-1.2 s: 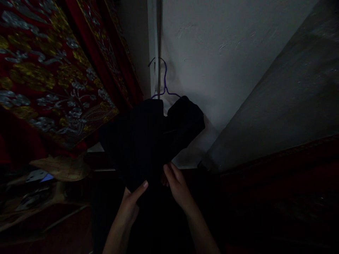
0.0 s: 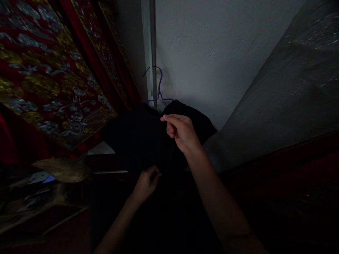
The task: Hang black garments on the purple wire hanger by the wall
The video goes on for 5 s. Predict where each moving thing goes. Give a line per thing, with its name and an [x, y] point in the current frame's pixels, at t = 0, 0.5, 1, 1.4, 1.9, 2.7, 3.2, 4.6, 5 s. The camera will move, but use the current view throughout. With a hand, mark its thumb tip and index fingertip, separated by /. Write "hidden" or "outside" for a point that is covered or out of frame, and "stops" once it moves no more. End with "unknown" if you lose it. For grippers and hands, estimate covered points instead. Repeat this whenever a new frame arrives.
black short-sleeved garment: [156, 159] [157, 163] [144, 160] [158, 184] [163, 191] [158, 174] [158, 177] [170, 163] [168, 160]
left hand: [161, 173]/[161, 177] [155, 126]/[157, 125] [92, 144]/[93, 149] [141, 158]/[142, 158] [154, 175]/[157, 175] [117, 140]/[118, 144] [112, 148]/[116, 152] [132, 112]/[138, 110] [119, 119]/[121, 117]
right hand: [163, 115]/[162, 122] [158, 127]/[160, 133] [158, 164]/[162, 171] [164, 171]/[165, 167] [162, 166]/[162, 167] [179, 130]/[175, 132] [180, 131]/[180, 136] unknown

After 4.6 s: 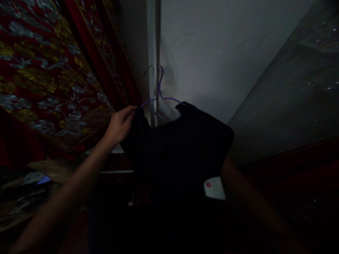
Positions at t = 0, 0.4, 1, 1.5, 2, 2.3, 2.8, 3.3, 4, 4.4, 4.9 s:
black short-sleeved garment: [172, 166] [170, 163] [165, 174] [137, 188] [162, 154] [166, 165] [157, 163] [156, 159] stops
purple wire hanger: [159, 100] [159, 100] [130, 124] [115, 157] [152, 70] [155, 97] [152, 99] stops
left hand: [134, 112]/[140, 110] [120, 118]/[122, 117] [129, 116]/[143, 113] [113, 161]/[113, 171] [130, 140]/[136, 131] [150, 159]/[152, 156] [155, 180]/[152, 176] [160, 182]/[157, 172] [161, 179]/[157, 168] [156, 171]/[154, 163] [157, 118]/[159, 120]

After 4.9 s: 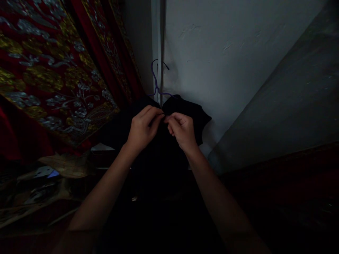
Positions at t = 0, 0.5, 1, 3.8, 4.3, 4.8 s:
black short-sleeved garment: [159, 155] [156, 156] [149, 156] [157, 168] [168, 158] [165, 153]
left hand: [161, 116]/[163, 117] [167, 114]/[165, 117] [96, 140]/[102, 141] [132, 110]/[137, 107] [123, 103]/[126, 106] [122, 108]/[126, 106]
right hand: [166, 117]/[165, 125] [166, 117]/[167, 125] [163, 155]/[162, 160] [187, 124]/[181, 114] unknown

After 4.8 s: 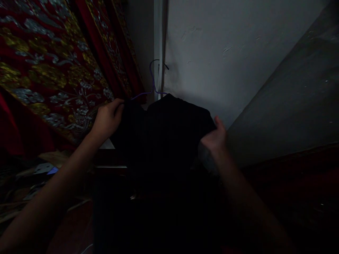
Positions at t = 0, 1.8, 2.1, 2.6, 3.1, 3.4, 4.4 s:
black short-sleeved garment: [164, 152] [165, 149] [154, 157] [147, 156] [146, 154] [160, 156] [159, 154]
purple wire hanger: [154, 94] [180, 82] [161, 92] [166, 97] stops

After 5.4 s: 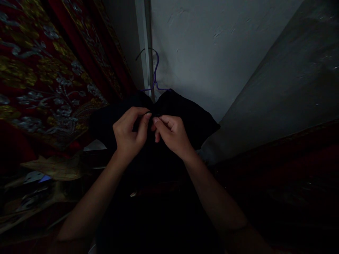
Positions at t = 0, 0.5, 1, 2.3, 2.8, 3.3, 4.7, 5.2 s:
black short-sleeved garment: [156, 155] [150, 151] [153, 149] [159, 162] [159, 160] [171, 160] [177, 152] [171, 153]
left hand: [149, 114]/[150, 117] [105, 95]/[109, 101] [102, 146]/[103, 140] [147, 175]/[148, 175] [129, 162]/[130, 165] [126, 147]/[125, 150] [129, 109]/[131, 105] [117, 115]/[119, 110]
right hand: [152, 118]/[153, 132] [155, 140]/[157, 150] [165, 156]/[165, 167] [157, 120]/[159, 120] [164, 119]/[165, 123] [186, 116]/[189, 120] unknown

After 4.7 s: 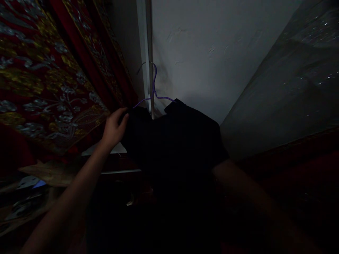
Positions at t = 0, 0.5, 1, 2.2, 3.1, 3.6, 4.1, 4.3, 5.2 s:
black short-sleeved garment: [175, 159] [168, 160] [175, 165] [159, 162] [157, 160] [154, 160] [154, 157] [156, 158] [156, 160]
left hand: [129, 115]/[131, 111] [117, 121]/[119, 116] [126, 116]/[138, 112] [142, 151]/[149, 141] [152, 176]/[154, 175] [157, 177]/[158, 172] [158, 178]/[158, 178] [162, 178]/[163, 180] [160, 178]/[159, 183]

